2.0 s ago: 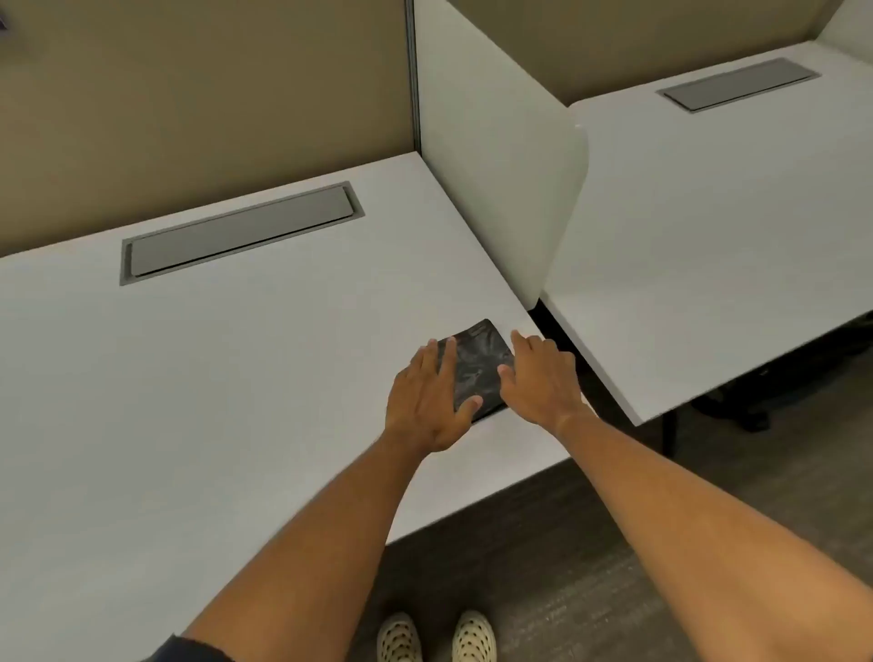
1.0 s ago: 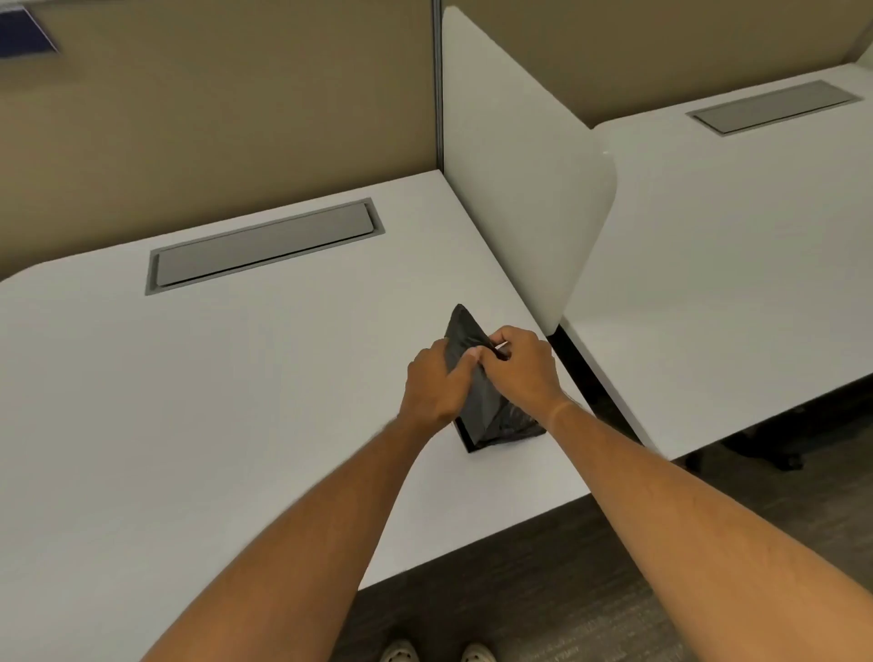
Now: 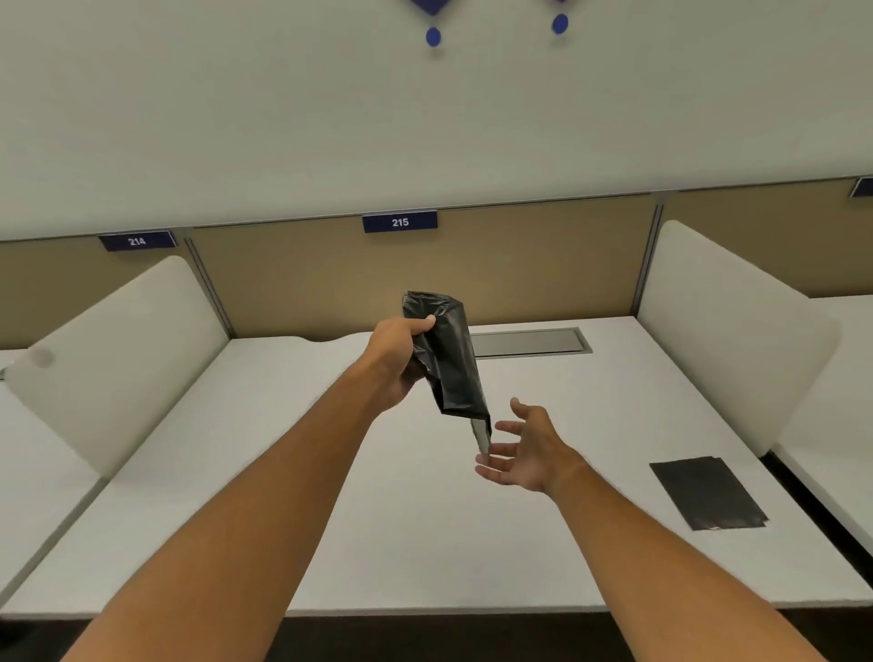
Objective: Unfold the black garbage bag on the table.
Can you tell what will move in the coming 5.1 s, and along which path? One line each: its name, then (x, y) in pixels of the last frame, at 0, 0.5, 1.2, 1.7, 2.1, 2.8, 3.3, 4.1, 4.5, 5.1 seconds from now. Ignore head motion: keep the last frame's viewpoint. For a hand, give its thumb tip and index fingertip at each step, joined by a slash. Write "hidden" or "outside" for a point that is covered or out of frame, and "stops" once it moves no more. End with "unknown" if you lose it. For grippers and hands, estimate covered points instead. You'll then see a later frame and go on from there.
black garbage bag: (450, 358) (382, 408) (408, 380) (410, 350) (430, 375) (432, 406) (435, 396) (414, 379) (399, 343) (399, 393)
left hand: (433, 322)/(443, 324) (316, 370)/(318, 373) (406, 324)/(415, 342) (316, 316)/(327, 335) (252, 324)/(253, 338) (368, 287)/(363, 286) (410, 293)/(402, 284) (398, 301)/(397, 295) (312, 290)/(308, 285) (360, 301)/(369, 304)
right hand: (503, 406)/(489, 431) (441, 380)/(437, 378) (403, 338)/(399, 339) (506, 329)/(509, 327) (605, 391)/(602, 391) (438, 284)/(430, 280) (424, 270)/(425, 260) (416, 291)/(413, 279) (488, 286)/(489, 270) (442, 303)/(439, 282)

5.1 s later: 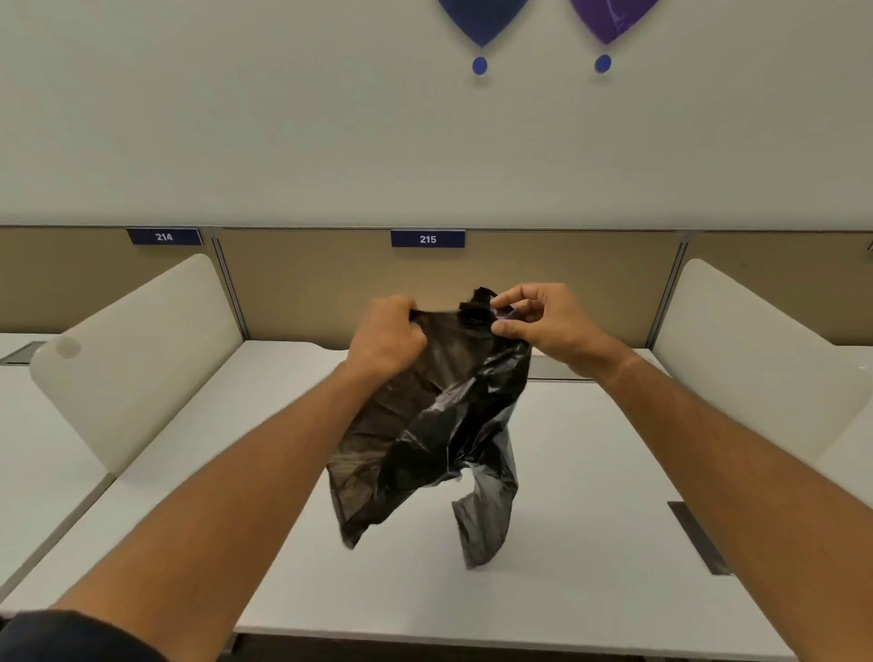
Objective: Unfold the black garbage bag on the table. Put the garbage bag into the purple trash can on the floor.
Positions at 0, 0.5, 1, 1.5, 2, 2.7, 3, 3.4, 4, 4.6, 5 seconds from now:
black garbage bag: (443, 416) (406, 385) (395, 383) (360, 426) (246, 588) outside outside outside outside outside outside
left hand: (410, 321)/(416, 324) (327, 286)/(324, 275) (243, 292)/(237, 280) (216, 336)/(218, 345) (22, 538)/(29, 535) outside outside outside outside outside outside
right hand: (493, 330)/(492, 309) (561, 347)/(558, 350) (538, 348)/(529, 336) (485, 333)/(488, 365) (376, 455)/(385, 484) outside outside outside outside outside outside

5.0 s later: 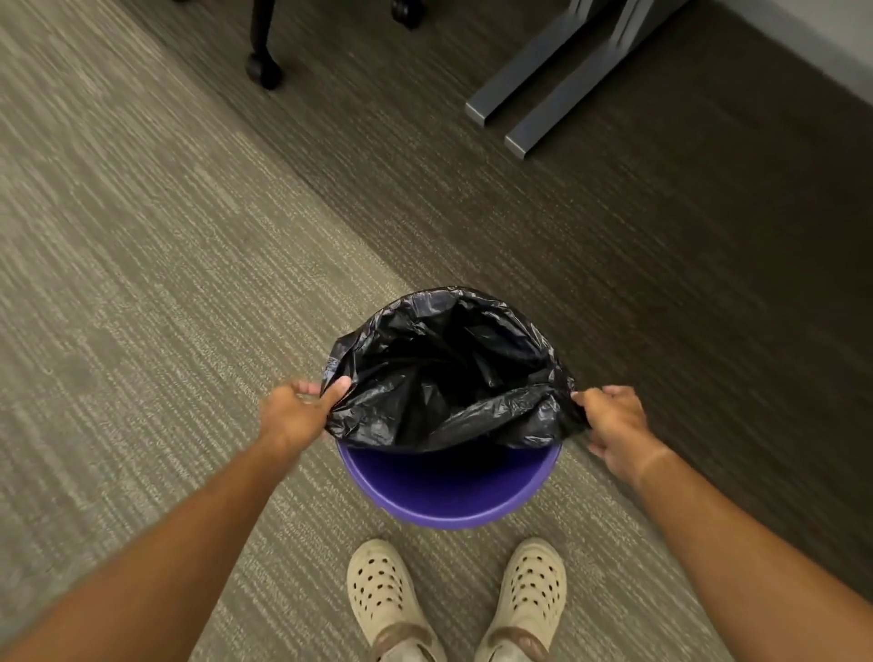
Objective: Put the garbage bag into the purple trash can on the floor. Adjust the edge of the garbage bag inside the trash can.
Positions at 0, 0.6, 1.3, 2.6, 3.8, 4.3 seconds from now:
black garbage bag: (450, 371) (451, 384) (451, 403) (451, 399) (449, 400) (456, 408)
left hand: (347, 380)/(322, 393) (330, 456)/(331, 447) (349, 493)/(348, 470) (334, 390)/(340, 389) (457, 442)/(452, 407) (449, 454)/(427, 438)
right hand: (572, 396)/(588, 393) (572, 466)/(569, 468) (522, 541)/(522, 519) (553, 410)/(538, 404) (450, 395)/(436, 387) (442, 387)/(446, 374)

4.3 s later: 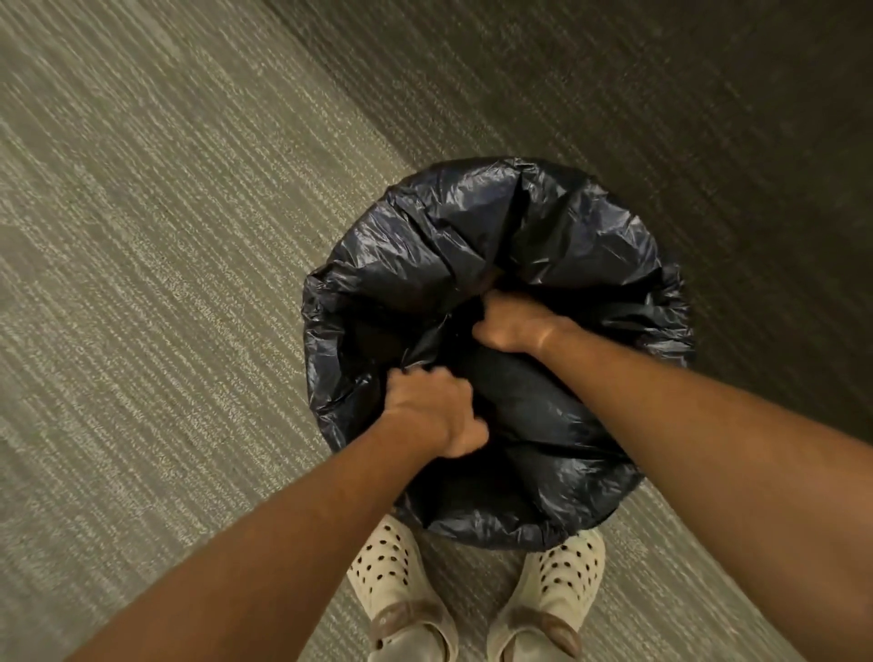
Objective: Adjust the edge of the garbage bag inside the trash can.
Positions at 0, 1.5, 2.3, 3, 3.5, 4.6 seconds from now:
left hand: (482, 421)/(449, 393) (459, 424)/(445, 373) (444, 402)/(430, 317) (459, 412)/(450, 354) (456, 419)/(434, 380) (355, 479)/(333, 451)
right hand: (473, 325)/(477, 307) (492, 311)/(488, 303) (511, 371)/(497, 326) (485, 396)/(476, 351) (462, 393)/(447, 343) (620, 452)/(657, 456)

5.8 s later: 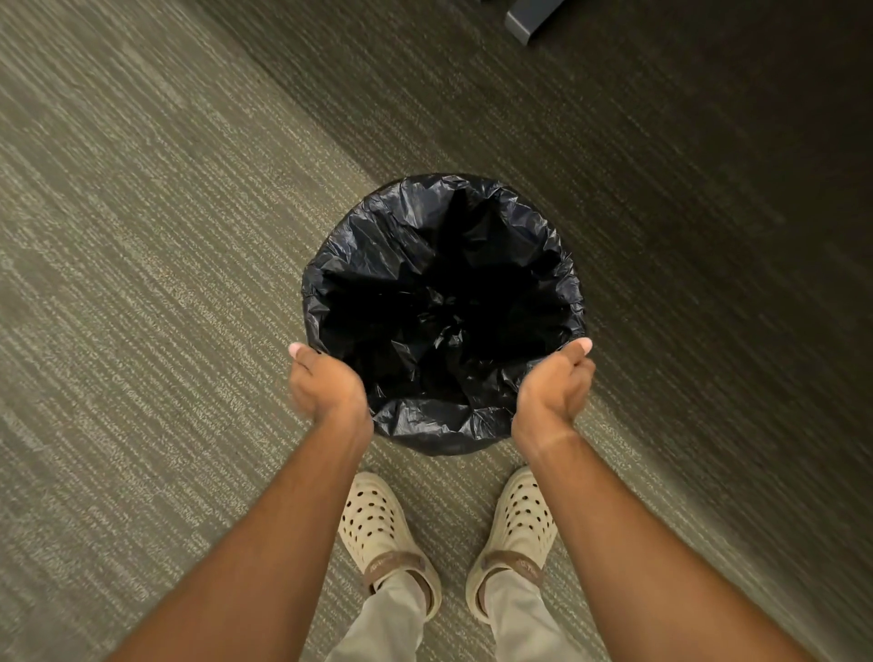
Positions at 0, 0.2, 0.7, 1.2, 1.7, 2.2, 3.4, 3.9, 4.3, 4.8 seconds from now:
left hand: (296, 348)/(337, 359) (299, 350)/(313, 361) (325, 243)/(327, 253) (332, 222)/(323, 226) (366, 196)/(354, 227) (312, 251)/(319, 270) (305, 351)/(317, 355) (418, 432)/(388, 415) unknown
right hand: (587, 342)/(551, 353) (600, 344)/(541, 359) (565, 228)/(558, 246) (556, 194)/(563, 211) (501, 172)/(514, 229) (576, 224)/(559, 255) (608, 320)/(572, 334) (540, 377)/(526, 411) unknown

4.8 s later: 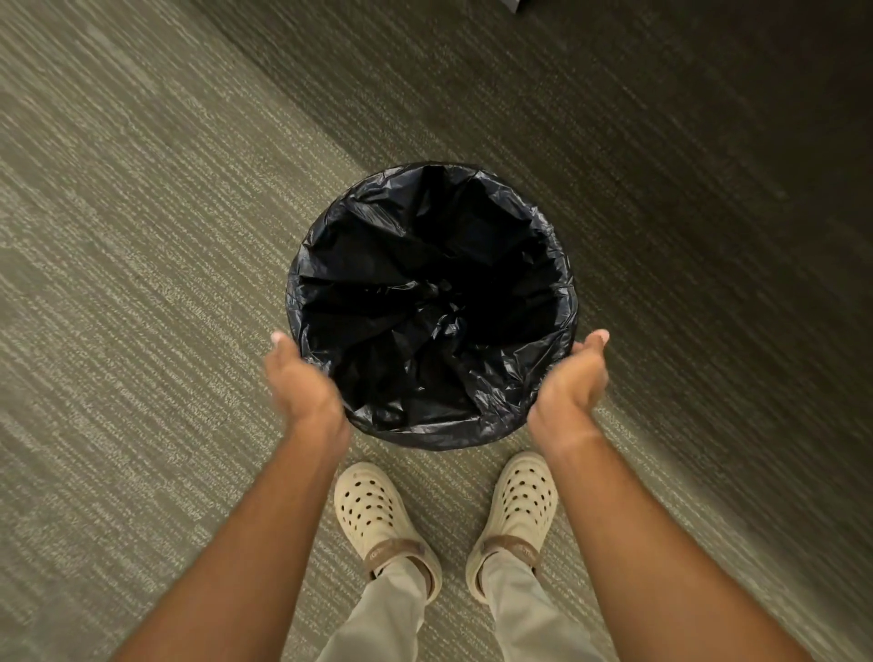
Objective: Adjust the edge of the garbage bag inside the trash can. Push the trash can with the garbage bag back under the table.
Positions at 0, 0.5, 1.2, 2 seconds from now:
black garbage bag: (432, 304) (432, 306) (490, 186) outside
purple trash can: (432, 306) (432, 309) (489, 187) outside
left hand: (287, 334)/(303, 339) (288, 316)/(282, 311) (332, 182)/(341, 173) outside
right hand: (594, 333)/(557, 341) (562, 321)/(556, 330) (631, 223)/(635, 220) (707, 40)/(695, 51)

